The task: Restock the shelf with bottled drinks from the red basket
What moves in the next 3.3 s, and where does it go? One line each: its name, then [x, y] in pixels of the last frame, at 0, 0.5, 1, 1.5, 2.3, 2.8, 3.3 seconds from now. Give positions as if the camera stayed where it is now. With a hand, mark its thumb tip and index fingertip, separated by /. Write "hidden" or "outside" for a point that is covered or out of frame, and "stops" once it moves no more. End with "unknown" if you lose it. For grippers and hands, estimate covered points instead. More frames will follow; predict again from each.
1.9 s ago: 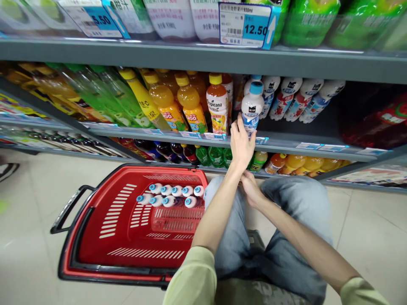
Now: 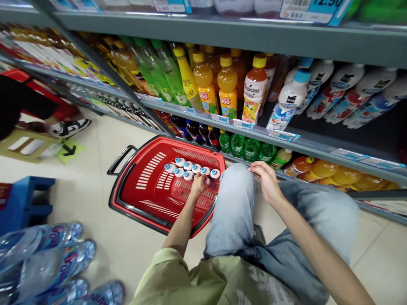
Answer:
white drink bottle with blue cap: [207, 181] [203, 180] [204, 171] [265, 164] [272, 148] [270, 145] [276, 147]
left hand: [207, 182]/[207, 179] [205, 179]/[202, 177] [204, 171]/[200, 167] [252, 174]/[248, 154] [274, 129]/[272, 120] [264, 127]/[262, 113] [263, 129]/[259, 113]
right hand: [252, 168]/[252, 166] [252, 168]/[251, 167] [251, 165]/[249, 164] [228, 189]/[241, 153] [249, 173]/[258, 164] [264, 168]/[263, 162] [286, 159]/[257, 166]

